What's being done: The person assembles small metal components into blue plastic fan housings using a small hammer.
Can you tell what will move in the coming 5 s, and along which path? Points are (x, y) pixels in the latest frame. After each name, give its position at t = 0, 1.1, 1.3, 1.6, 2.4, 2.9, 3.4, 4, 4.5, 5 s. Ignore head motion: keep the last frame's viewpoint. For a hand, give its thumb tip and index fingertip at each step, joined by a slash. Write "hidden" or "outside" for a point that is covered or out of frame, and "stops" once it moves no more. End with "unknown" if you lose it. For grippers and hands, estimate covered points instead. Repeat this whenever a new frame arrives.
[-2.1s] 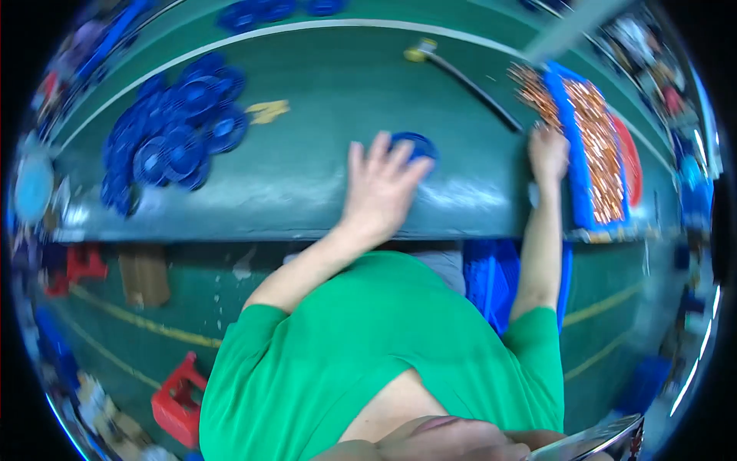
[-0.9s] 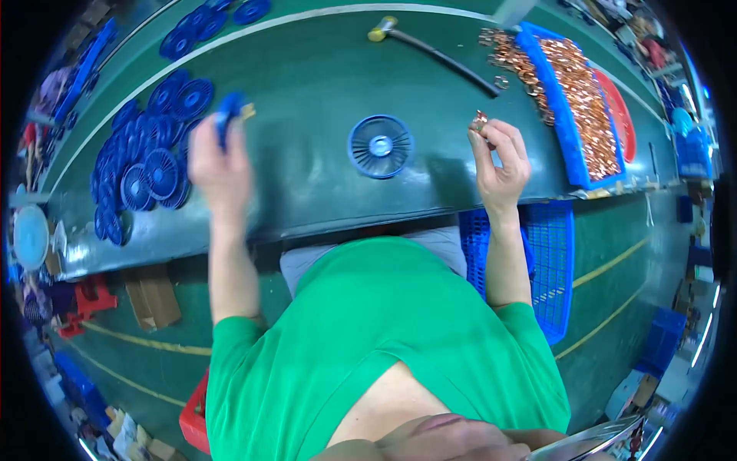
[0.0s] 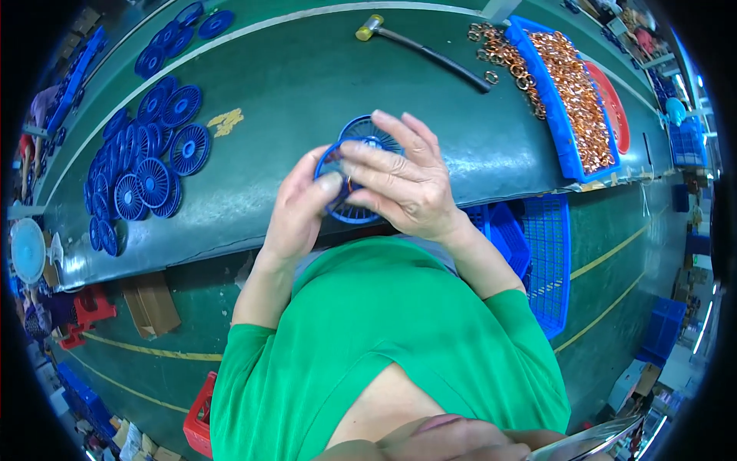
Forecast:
round blue fan grille: (351, 182) (369, 142) stops
round blue fan grille: (190, 149) (190, 149) (188, 143) (221, 129) (362, 150) (361, 175) (368, 181) (306, 163) (250, 152) (249, 153)
small copper ring: (491, 77) (511, 112) (500, 117) (479, 123) (366, 154) hidden hidden (316, 163) hidden hidden
left hand: (342, 182)/(344, 146) (247, 140)/(217, 115) (206, 142)/(188, 135) (214, 130)/(209, 121) (355, 171)/(340, 152) (354, 180)/(351, 143) (367, 195)/(356, 165) (310, 176)/(291, 151) (271, 172)/(265, 145) (167, 170)/(134, 180)
right hand: (355, 196)/(352, 168) (503, 105)/(514, 107) (493, 116)/(501, 113) (472, 134)/(481, 131) (362, 168)/(370, 164) (371, 191)/(357, 164) (377, 191)/(375, 147) (414, 144)/(422, 103) (511, 81)/(518, 85) (500, 84)/(503, 91)

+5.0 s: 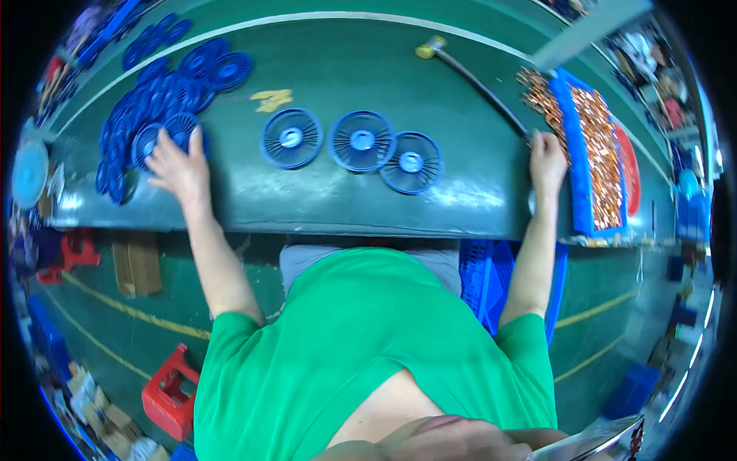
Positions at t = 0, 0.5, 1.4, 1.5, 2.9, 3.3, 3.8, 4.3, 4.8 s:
round blue fan grille: (181, 131) (195, 142) (392, 158) (391, 157) (452, 221) (499, 210) (488, 182) stops
round blue fan grille: (193, 158) (193, 158) (193, 158) (193, 158) (193, 158) (193, 158) (193, 158) (184, 153) (252, 138)
small copper ring: hidden (526, 140) (400, 157) (400, 155) hidden hidden hidden hidden hidden
left hand: (198, 130)/(161, 130) (195, 139)/(178, 140) (383, 180)/(375, 156) (383, 179)/(377, 155) (450, 211)/(450, 198) (484, 224)/(498, 205) (446, 191)/(461, 160) (198, 159)/(181, 151) (258, 147)/(253, 134)
right hand: (536, 132)/(537, 139) (524, 149)/(527, 146) (395, 168)/(404, 167) (395, 166)/(404, 165) (442, 231)/(455, 213) (549, 161)/(559, 160) (543, 154)/(544, 155) (534, 155)/(545, 154) (523, 169)/(529, 167)

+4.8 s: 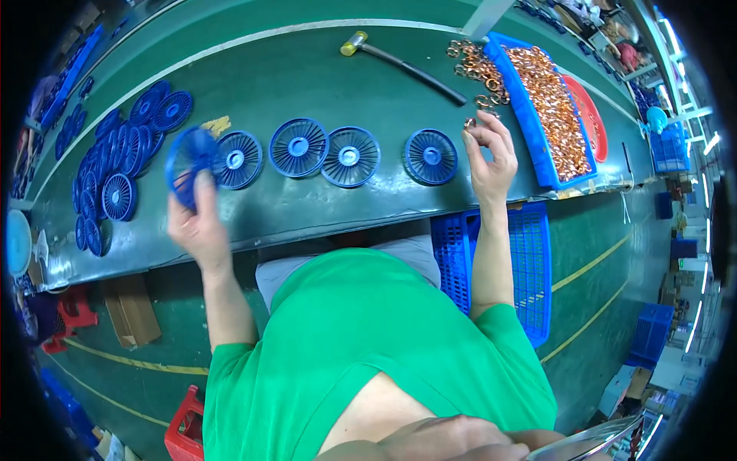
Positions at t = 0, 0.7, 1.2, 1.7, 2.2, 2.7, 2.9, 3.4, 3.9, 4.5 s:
round blue fan grille: (193, 167) (342, 158) (346, 197) (222, 163) (192, 177) stops
round blue fan grille: (119, 197) (119, 197) (119, 197) (119, 197) (119, 197) (115, 197) (122, 186) (323, 162) (333, 165) (196, 178)
small copper ring: (470, 123) (351, 163) (287, 160) (230, 161) hidden hidden hidden hidden hidden hidden
small copper ring: hidden hidden hidden hidden hidden (468, 121) (449, 131) (342, 175) (340, 165) (202, 174)
left hand: (202, 174)/(196, 164) (329, 166)/(324, 143) (339, 193)/(341, 165) (231, 171)/(204, 154) (152, 173)/(122, 179) (122, 193)/(92, 201) (132, 185)/(116, 193) (288, 162)/(300, 148) (312, 168)/(311, 146) (204, 182)/(175, 167)
right hand: (467, 135)/(472, 132) (353, 177)/(356, 172) (352, 211)/(346, 185) (475, 107)/(490, 100) (503, 105)/(510, 112) (461, 130)/(463, 127) (441, 147)/(445, 140) (341, 193)/(351, 184) (329, 179)/(336, 153) (470, 98)/(477, 93)

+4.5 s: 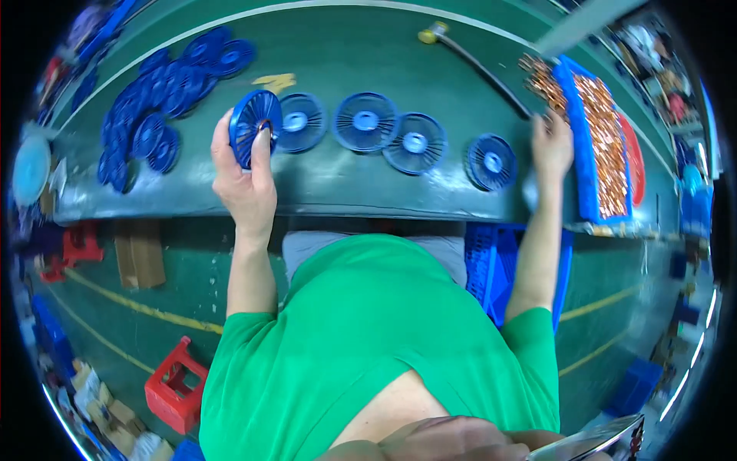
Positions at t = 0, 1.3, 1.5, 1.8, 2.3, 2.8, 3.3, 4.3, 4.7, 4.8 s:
small yellow-headed hammer: (480, 69) (520, 106) (562, 162) (524, 198) (519, 201) (513, 173) (459, 177) (370, 150) (352, 134) (326, 160)
round blue fan grille: (365, 122) (365, 122) (365, 122) (365, 122) (365, 122) (365, 122) (382, 130) (426, 83) stops
round blue fan grille: (415, 143) (415, 143) (415, 143) (415, 143) (415, 143) (428, 147) (448, 151) (455, 149) stops
round blue fan grille: (297, 122) (297, 122) (297, 122) (297, 122) (297, 122) (297, 122) (297, 122) (353, 134) (372, 46) (379, 14)
round blue fan grille: (248, 129) (248, 129) (248, 129) (248, 129) (248, 129) (248, 129) (248, 129) (248, 129) (296, 140) (308, 140)
round blue fan grille: (256, 129) (203, 148) stops
left hand: (264, 136)/(235, 113) (484, 194)/(494, 131) (491, 193)/(507, 122) (491, 191)/(508, 117) (470, 183)/(506, 115) (422, 170)/(447, 89) (379, 156)/(394, 74) (336, 160)/(315, 72) (314, 165)/(280, 88) (326, 164)/(286, 86)
right hand: (535, 117)/(542, 114) (528, 134)/(527, 133) (563, 200)/(564, 178) (530, 234)/(533, 212) (522, 240)/(524, 217) (505, 222)/(508, 193) (483, 218)/(480, 187) (417, 191)/(403, 159) (407, 176)/(388, 144) (390, 180)/(368, 151)

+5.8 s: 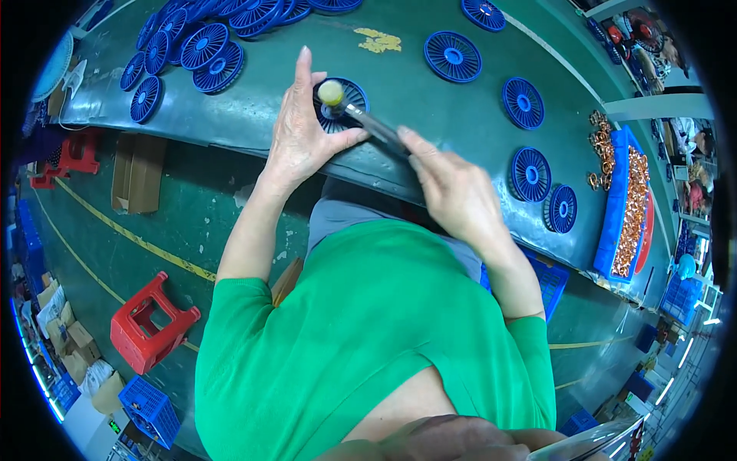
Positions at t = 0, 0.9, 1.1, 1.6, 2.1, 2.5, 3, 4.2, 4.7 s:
small yellow-headed hammer: (378, 129) (506, 77) (527, 16) (546, 118) stops
round blue fan grille: (523, 103) (523, 39) outside outside stops
round blue fan grille: (531, 174) (507, 75) outside outside stops
round blue fan grille: (483, 12) (483, 12) outside outside stops
round blue fan grille: (562, 209) (580, 80) (562, 13) outside stops
round blue fan grille: (453, 56) outside outside outside stops
round blue fan grille: (340, 107) (447, 40) outside outside stops
round blue fan grille: hidden hidden hidden hidden (366, 26) (372, 30) (407, 43) (507, 147) (505, 173)
round blue fan grille: hidden hidden hidden hidden (392, 38) (384, 34) (374, 28) stops
left hand: (363, 137)/(305, 49) (447, 71)/(476, 41) outside (349, 7)/outside (405, 73)/(400, 45) (392, 54)/(374, 21) (426, 48)/(409, 40) (494, 168)/(491, 141) (508, 171)/(505, 130)
right hand: (423, 168)/(412, 136) (511, 106)/(527, 102) (522, 35)/(535, 36) (582, 138)/(589, 141) (541, 145)/(541, 153) (533, 156)/(538, 158) (513, 165)/(519, 160) (507, 160)/(515, 162) (505, 180)/(510, 159)

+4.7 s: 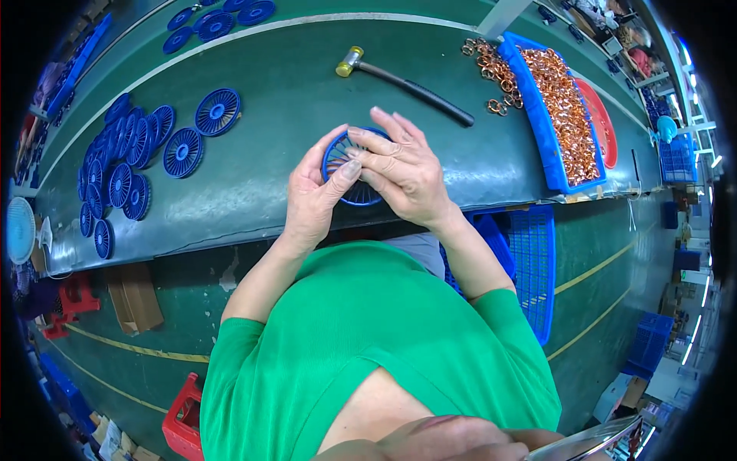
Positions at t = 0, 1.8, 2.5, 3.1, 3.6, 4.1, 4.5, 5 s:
round blue fan grille: (358, 167) (383, 174) (379, 164) (370, 162) (372, 167) (383, 152) (363, 145) (363, 145)
round blue fan grille: (218, 112) (218, 112) (218, 112) (218, 112) (218, 112) (218, 112) (218, 112) (232, 96)
left hand: (355, 165)/(345, 128) (385, 185)/(378, 158) (361, 156)/(365, 149) (363, 171)/(355, 150) (367, 179)/(360, 145) (381, 174)/(380, 144) (369, 159)/(366, 122) (241, 106)/(230, 97)
right hand: (362, 173)/(353, 153) (389, 179)/(387, 145) (389, 181)/(401, 179) (378, 169)/(386, 171) (375, 172)/(385, 156) (456, 122)/(453, 108) (492, 108)/(497, 110) (435, 139)/(443, 132)

